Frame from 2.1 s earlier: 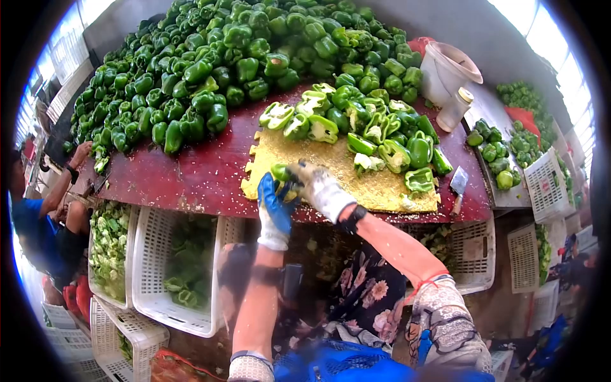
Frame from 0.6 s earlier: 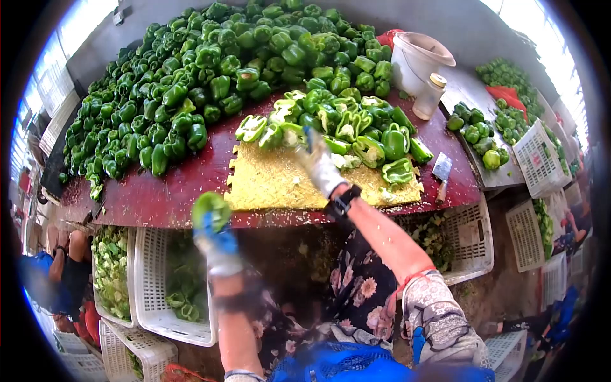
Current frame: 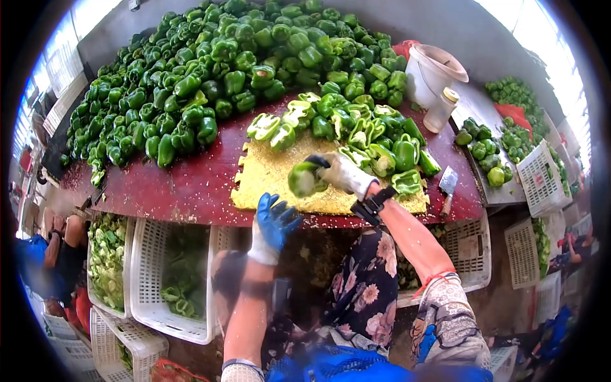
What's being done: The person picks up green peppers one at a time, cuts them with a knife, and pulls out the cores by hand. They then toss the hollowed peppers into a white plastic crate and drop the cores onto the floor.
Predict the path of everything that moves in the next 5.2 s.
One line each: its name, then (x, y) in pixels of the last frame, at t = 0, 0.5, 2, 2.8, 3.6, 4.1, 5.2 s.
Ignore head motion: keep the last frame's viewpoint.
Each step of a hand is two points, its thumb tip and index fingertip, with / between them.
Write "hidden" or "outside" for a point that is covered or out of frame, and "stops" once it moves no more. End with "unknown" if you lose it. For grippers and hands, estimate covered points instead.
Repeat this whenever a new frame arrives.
green pepper half: (305, 179) (290, 218) (271, 218) (173, 230) hidden hidden hidden
green pepper half: (284, 136) (284, 136) (284, 136) (282, 137) (282, 203) (295, 220) (278, 199)
left hand: (262, 195)/(277, 194) (283, 212)/(288, 196) (249, 203)/(261, 193) (175, 227)/(198, 210) (278, 201)/(277, 190) (291, 207)/(288, 190) (282, 190)/(271, 178)
right hand: (318, 170)/(307, 163) (297, 226)/(299, 192) (317, 192)/(317, 179) (294, 142)/(285, 123) (298, 224)/(292, 200) (300, 225)/(293, 209) (314, 181)/(315, 171)

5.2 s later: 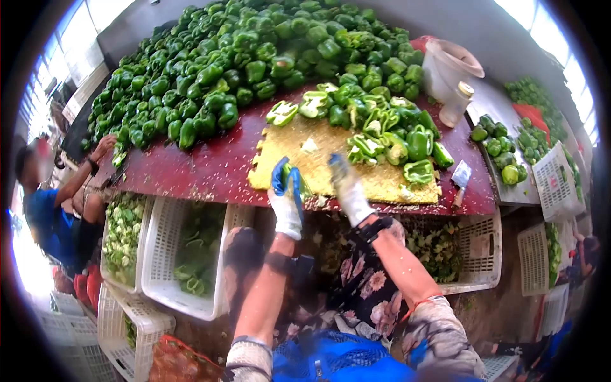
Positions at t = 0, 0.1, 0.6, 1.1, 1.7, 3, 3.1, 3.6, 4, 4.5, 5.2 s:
green pepper half: (291, 179) (288, 178) (168, 216) hidden hidden hidden hidden hidden hidden hidden hidden
green pepper half: (282, 113) (282, 113) (282, 113) (281, 114) (270, 182) (284, 202) (282, 198) (281, 189) (295, 169) (260, 190) hidden
green pepper half: (365, 149) (365, 149) (365, 149) (365, 149) (365, 149) (365, 149) (365, 149) (365, 149) (365, 149) (365, 149) (314, 165)
pale pepper core: (309, 145) (288, 161) (288, 161) (288, 161) hidden hidden hidden hidden hidden hidden hidden
left hand: (295, 169)/(286, 158) (294, 170)/(286, 159) (173, 199)/(196, 188) (237, 176)/(244, 167) (257, 175)/(276, 165) (276, 182)/(285, 174) (277, 179)/(283, 170) (260, 174)/(272, 169) (251, 171)/(272, 161) (237, 176)/(261, 169) (287, 163)/(298, 158)
right hand: (326, 163)/(329, 155) (317, 171)/(324, 159) (301, 135)/(308, 119) (289, 123)/(291, 113) (286, 168)/(283, 161) (293, 208)/(291, 192) (291, 211)/(289, 189) (313, 170)/(311, 155) (302, 181)/(302, 170) (289, 190)/(284, 167) (326, 181)/(322, 158)

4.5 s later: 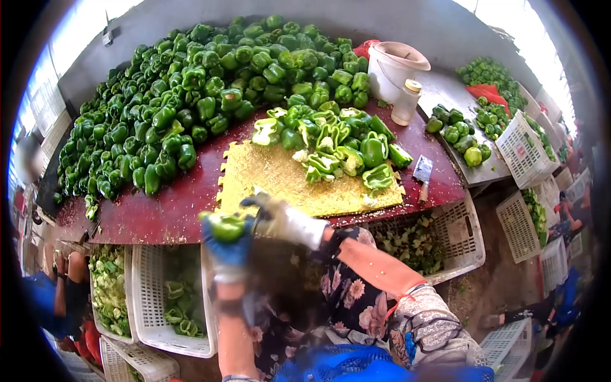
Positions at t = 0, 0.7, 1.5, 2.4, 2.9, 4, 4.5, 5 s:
green pepper half: (322, 167) (273, 193) (247, 228) (193, 240) hidden hidden hidden hidden
green pepper half: (349, 159) (349, 159) (349, 159) (349, 159) (329, 161) (264, 236) stops
left hand: (201, 217)/(223, 206) (246, 196)/(256, 189) (223, 216)/(233, 213) (171, 239)/(187, 223) (255, 210)/(263, 202) (257, 216)/(257, 211) (250, 219)/(258, 212) (244, 223)/(248, 217)
right hand: (251, 223)/(243, 201) (287, 206)/(279, 185) (271, 206)/(271, 186) (307, 165)/(318, 152) (333, 160)/(350, 151) (282, 248)/(270, 220) (267, 250)/(269, 214) (263, 220)/(273, 208)

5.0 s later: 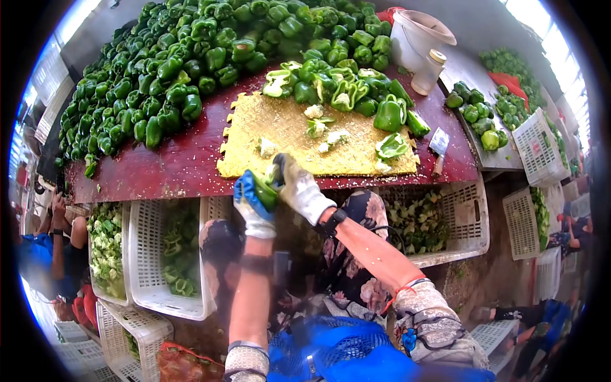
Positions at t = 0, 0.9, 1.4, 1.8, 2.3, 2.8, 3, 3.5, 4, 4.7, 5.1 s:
green pepper half: (264, 191) (247, 179) hidden hidden hidden hidden hidden hidden hidden hidden hidden
green pepper half: (391, 146) (391, 146) (349, 149) (297, 154) (293, 180) (289, 182) (289, 178) (279, 180) hidden hidden hidden
green pepper half: hidden hidden hidden hidden hidden hidden hidden hidden (320, 126) (172, 204) hidden
green pepper half: (390, 114) (390, 114) (390, 114) (390, 114) (390, 114) (390, 114) (390, 114) (390, 114) (390, 114) (387, 115) (378, 124)
left hand: (247, 176)/(252, 170) (229, 170)/(246, 156) (249, 159)/(255, 145) (289, 165)/(301, 150) (265, 164)/(291, 152) (275, 167)/(299, 157) (298, 186)/(303, 169) (275, 166)/(286, 153) (278, 161)/(281, 142) (177, 195)/(203, 170) (277, 168)/(287, 159)
right hand: (268, 174)/(280, 162) (277, 197)/(275, 163) (391, 149)/(390, 144) (308, 176)/(306, 158) (342, 160)/(338, 139) (323, 188)/(315, 157) (311, 208)/(297, 185) (300, 183)/(302, 153) (334, 140)/(331, 124) (387, 113)/(410, 99) (382, 131)/(399, 112)

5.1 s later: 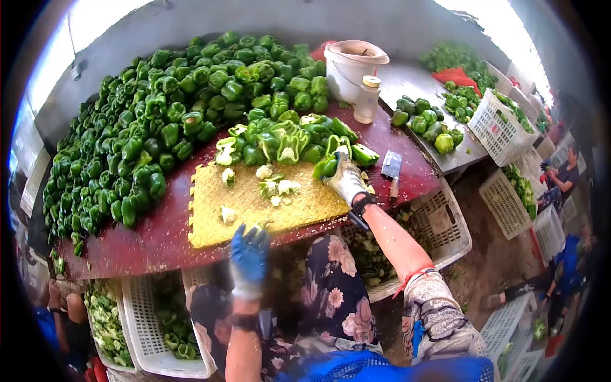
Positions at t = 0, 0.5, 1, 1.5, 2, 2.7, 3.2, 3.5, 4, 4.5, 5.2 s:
green pepper half: (326, 167) (234, 238) (236, 246) (240, 256) (240, 250) (238, 244) (227, 247) (151, 282) hidden hidden hidden
green pepper half: (338, 146) (338, 146) (338, 146) (338, 146) (338, 146) (338, 146) (338, 146) (335, 146) (312, 181) (241, 243) (241, 248)
left hand: (236, 234)/(244, 224) (213, 235)/(232, 216) (235, 245)/(244, 227) (224, 241)/(228, 222) (239, 240)/(238, 228) (220, 239)/(222, 225) (208, 241)/(220, 230) (159, 264)/(175, 241) (251, 235)/(258, 223) (229, 235)/(232, 217) (227, 237)/(236, 222)
right hand: (327, 174)/(340, 151) (257, 231)/(257, 212) (253, 258)/(241, 227) (254, 267)/(246, 243) (250, 271)/(242, 239) (249, 250)/(250, 220) (257, 230)/(251, 204) (342, 143)/(341, 140) (321, 191)/(312, 177) (258, 255)/(245, 235) (259, 250)/(244, 234)

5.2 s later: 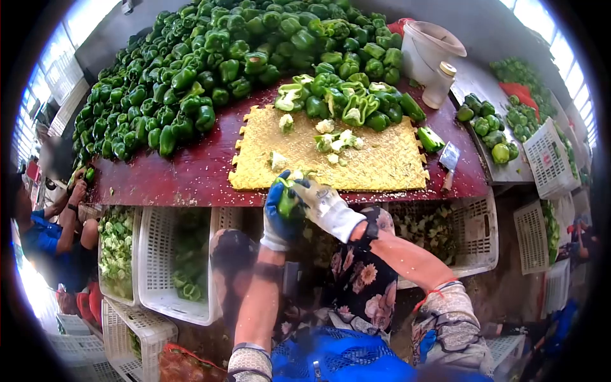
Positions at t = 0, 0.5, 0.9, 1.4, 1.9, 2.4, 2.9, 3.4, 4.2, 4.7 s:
green pepper half: (287, 199) (288, 186) (242, 194) (251, 197) (289, 204) (297, 207) (173, 216) hidden hidden hidden
green pepper half: (431, 139) (431, 139) (431, 139) (431, 139) (431, 139) (431, 139) (431, 139) (430, 140) (302, 193) (287, 193)
left hand: (276, 184)/(290, 170) (294, 170)/(282, 155) (219, 184)/(231, 163) (221, 185)/(239, 159) (292, 193)/(290, 165) (289, 188)/(298, 167) (164, 222)/(190, 186) (265, 188)/(288, 172) (299, 179)/(305, 164) (282, 180)/(289, 169)
right hand: (306, 205)/(295, 184) (333, 164)/(335, 147) (408, 143)/(406, 135) (378, 147)/(379, 130) (292, 203)/(296, 190) (313, 213)/(305, 204) (442, 171)/(447, 157) (433, 144)/(436, 134) (311, 211)/(315, 176) (297, 214)/(301, 178)

